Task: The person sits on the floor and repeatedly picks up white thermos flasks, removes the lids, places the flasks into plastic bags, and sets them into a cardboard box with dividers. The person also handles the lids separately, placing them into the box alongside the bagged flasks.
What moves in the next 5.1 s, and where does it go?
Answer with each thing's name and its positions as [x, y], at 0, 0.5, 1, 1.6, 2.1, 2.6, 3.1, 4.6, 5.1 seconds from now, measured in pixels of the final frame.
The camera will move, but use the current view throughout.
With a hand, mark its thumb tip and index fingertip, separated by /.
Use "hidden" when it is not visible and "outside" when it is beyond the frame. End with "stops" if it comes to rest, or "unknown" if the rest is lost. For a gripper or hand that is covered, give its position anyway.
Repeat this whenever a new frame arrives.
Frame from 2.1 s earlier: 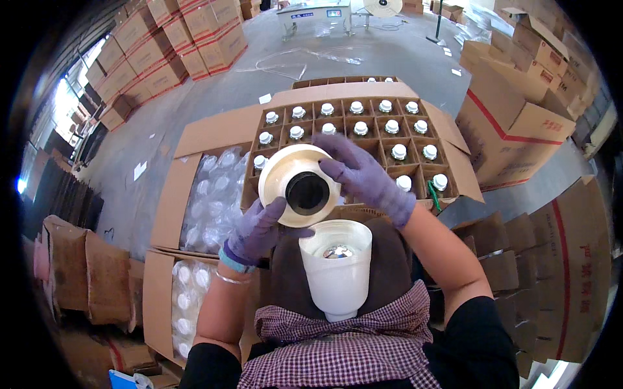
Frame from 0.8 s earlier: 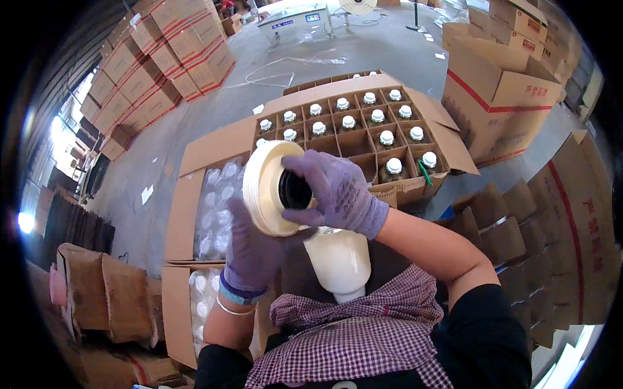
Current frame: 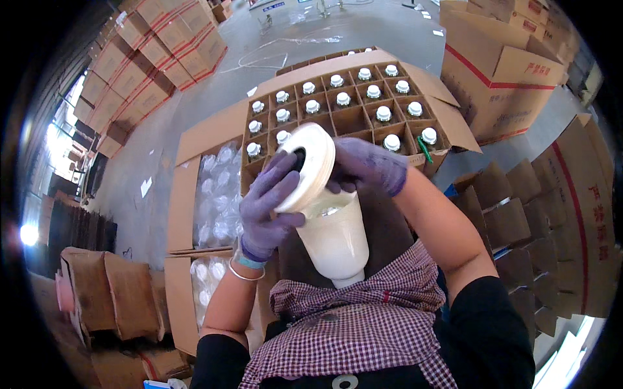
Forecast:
white thermos flask: [334, 240] [330, 244] [331, 250] [334, 241] [327, 301] [347, 250] [369, 273] [404, 217] [404, 217]
white flask base with black centre: [305, 168] [320, 207] [324, 213] [326, 200] [325, 300] [349, 217] [375, 273] [404, 166] [404, 166]
green hand tool: [424, 150] [424, 150] [424, 150] [424, 150] [424, 150] [418, 139] [425, 279] [426, 145] [424, 152]
left hand: [311, 222]/[298, 175] [294, 216]/[311, 204] [283, 221]/[312, 215] [289, 203]/[288, 192] [326, 245]/[326, 219] [321, 257]/[319, 237] [329, 271]/[356, 248] [243, 297]/[228, 299] [235, 363]/[234, 367]
right hand: [314, 158]/[306, 165] [337, 201]/[323, 199] [336, 205]/[325, 205] [345, 201]/[325, 175] [354, 328]/[288, 305] [416, 148]/[424, 142] [413, 258]/[405, 247] [437, 144]/[447, 133] [458, 151]/[460, 146]

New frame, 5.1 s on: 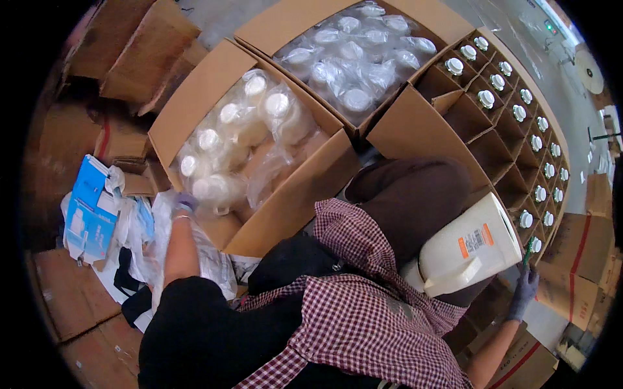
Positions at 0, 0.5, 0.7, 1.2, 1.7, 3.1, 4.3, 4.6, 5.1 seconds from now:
white thermos flask: [463, 251] [454, 242] [450, 240] [450, 240] [450, 240] [467, 232] hidden hidden hidden
white flask base with black centre: [506, 228] [509, 234] [532, 257] [532, 257] [532, 257] hidden hidden hidden hidden
clear plastic bag: [216, 193] hidden hidden [570, 130] [599, 206] [514, 289] hidden hidden hidden
white thermos flask: [219, 190] [219, 190] [219, 190] [219, 190] [219, 190] [219, 190] [219, 190] [219, 190] [241, 174]
white flask cup lid: [202, 189] [202, 189] [202, 189] [202, 189] [202, 189] [202, 189] [202, 189] [202, 189] [221, 154]
left hand: [196, 199]/[191, 201] [155, 2]/outside unknown
right hand: [526, 268]/[528, 265] [467, 287]/[527, 214] [511, 224]/[553, 178] [574, 215]/[579, 211] [555, 164]/[554, 154] [417, 290]/[441, 273] [478, 345]/[473, 342] [499, 354]/[499, 359] [548, 318]/[558, 314]

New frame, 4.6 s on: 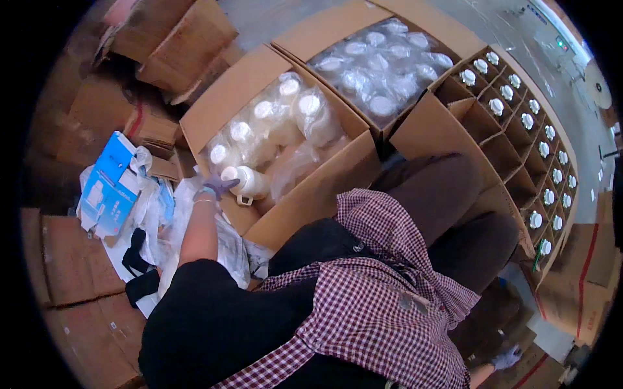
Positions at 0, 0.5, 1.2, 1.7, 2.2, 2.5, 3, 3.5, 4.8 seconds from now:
white thermos flask: [246, 184] [251, 168] [468, 230] [461, 189] [502, 168] [522, 200] [520, 241] [529, 309] [481, 244]
white flask cup lid: [231, 177] [233, 154] [476, 292] [555, 210] [525, 167] stops
white flask base with black centre: hidden hidden [458, 175] [447, 140] [428, 94] [430, 112] [474, 114] [487, 119] [487, 119]
silver glass liner with white stopper: [533, 220] [533, 220] [533, 220] [533, 220] [533, 220] [533, 220] [533, 220] [533, 220] [389, 198]
left hand: [236, 183]/[219, 171] [246, 160]/[223, 147] [443, 181]/[445, 163] [414, 108]/[427, 124] [409, 118]/[410, 90] [446, 110]/[443, 103] [480, 109]/[477, 101] [521, 206]/[533, 199] [388, 225]/[426, 170]
right hand: [519, 343]/[521, 348] [562, 284]/[573, 279] [476, 296]/[489, 281] [543, 211]/[570, 204] [518, 187]/[483, 185] [496, 250]/[530, 226] [508, 301]/[532, 290] [513, 341]/[525, 350] [535, 283]/[540, 258]

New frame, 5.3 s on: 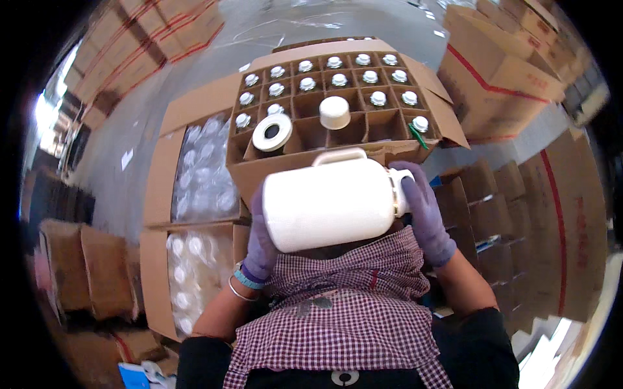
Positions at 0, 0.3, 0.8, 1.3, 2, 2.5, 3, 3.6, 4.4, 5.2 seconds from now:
white thermos flask: [331, 204] [300, 247] [279, 264] [272, 161] [246, 168] [293, 190] [328, 177] [332, 205] stops
white flask cup lid: [334, 113] [334, 113] [334, 113] [334, 113] [293, 152] [334, 231] hidden hidden hidden hidden
white flask base with black centre: [272, 132] [272, 132] [272, 132] [272, 132] [272, 132] [272, 132] [278, 130] [261, 145] [300, 147] [318, 183]
silver glass liner with white stopper: [299, 252] [314, 252] [283, 270] [317, 139] hidden hidden [326, 185] [323, 185] [323, 185] hidden
left hand: [276, 219]/[275, 186] [288, 233]/[281, 195] [262, 244]/[257, 211] [209, 225]/[230, 196] [206, 207]/[219, 193] [268, 208]/[247, 178] [296, 145]/[276, 120] [281, 179]/[258, 136] [283, 185]/[280, 147] [327, 223]/[326, 189]
right hand: [405, 179]/[392, 169] [321, 290]/[318, 202] [292, 315]/[286, 233] [295, 134]/[315, 117] [302, 168]/[277, 138] [345, 166]/[350, 142] [350, 188]/[338, 169] [267, 147]/[277, 121] [349, 114]/[346, 105] [332, 169]/[315, 176]

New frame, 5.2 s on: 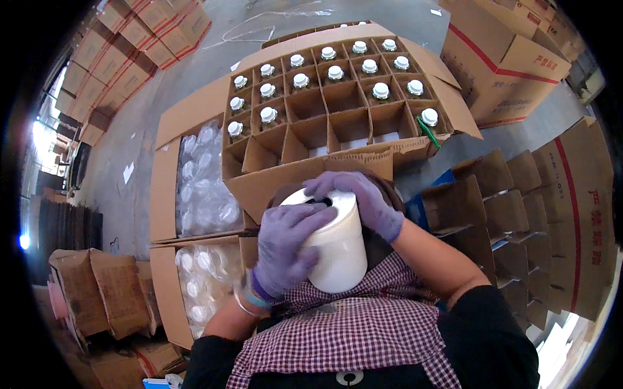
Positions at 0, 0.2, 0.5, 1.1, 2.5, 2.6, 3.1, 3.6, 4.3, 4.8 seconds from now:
green hand tool: [428, 132] [428, 132] [428, 132] [428, 132] [428, 132] [428, 132] [429, 131] [451, 122] [405, 227] [421, 174]
white thermos flask: [331, 248] [327, 240] [326, 232] [357, 261] [322, 271] [337, 283] [357, 246] [347, 266] [359, 266] [324, 235]
white flask base with black centre: [319, 205] [315, 197] [312, 180] [347, 203] [327, 257] [335, 281] [371, 230] [359, 256] [387, 245] [314, 191]
left hand: [331, 256]/[328, 213] [305, 211]/[306, 177] [294, 180]/[287, 161] [334, 273]/[306, 230] [318, 281]/[333, 224] [323, 292]/[341, 237] [343, 283]/[323, 229] [310, 278]/[331, 229] [346, 281]/[341, 233] [304, 266]/[290, 228]
right hand: [334, 186]/[315, 193] [339, 173]/[319, 173] [338, 198]/[330, 173] [331, 225]/[330, 185] [388, 307]/[301, 237] [394, 330]/[312, 276] [418, 113]/[431, 108] [435, 129]/[431, 131] [402, 243]/[402, 227] [444, 116]/[446, 103]

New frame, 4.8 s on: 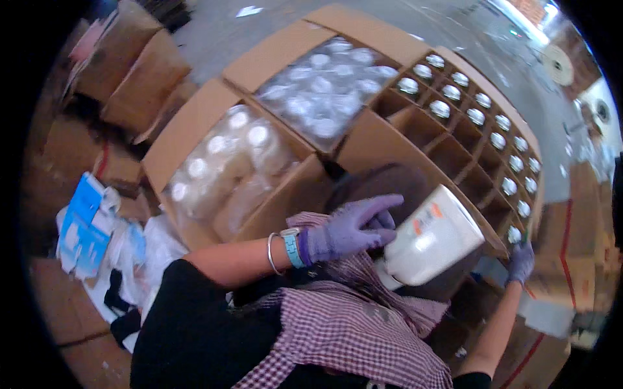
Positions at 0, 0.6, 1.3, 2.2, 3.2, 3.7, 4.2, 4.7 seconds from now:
green hand tool: [491, 260] [508, 241] stops
white thermos flask: [431, 240] [431, 240] [431, 240] [431, 240] [499, 379] hidden hidden hidden
clear plastic bag: [267, 147] [269, 149] [508, 91] [457, 162] [505, 373] hidden hidden hidden
white thermos flask: [268, 149] [268, 149] [268, 149] [268, 149] hidden hidden [268, 144] [337, 126]
left hand: [389, 241]/[397, 202] [259, 150]/[256, 149] [461, 1]/[506, 21] [407, 174]/[402, 161] [437, 324]/[457, 320] [297, 134]/[298, 120] [270, 156]/[261, 157] [333, 162]/[318, 142]
right hand: [517, 238]/[524, 232] [523, 236]/[535, 231] [467, 133]/[494, 108] [464, 214]/[475, 209] outside [461, 359]/[461, 363] [512, 328]/[523, 325] [425, 214]/[457, 178]

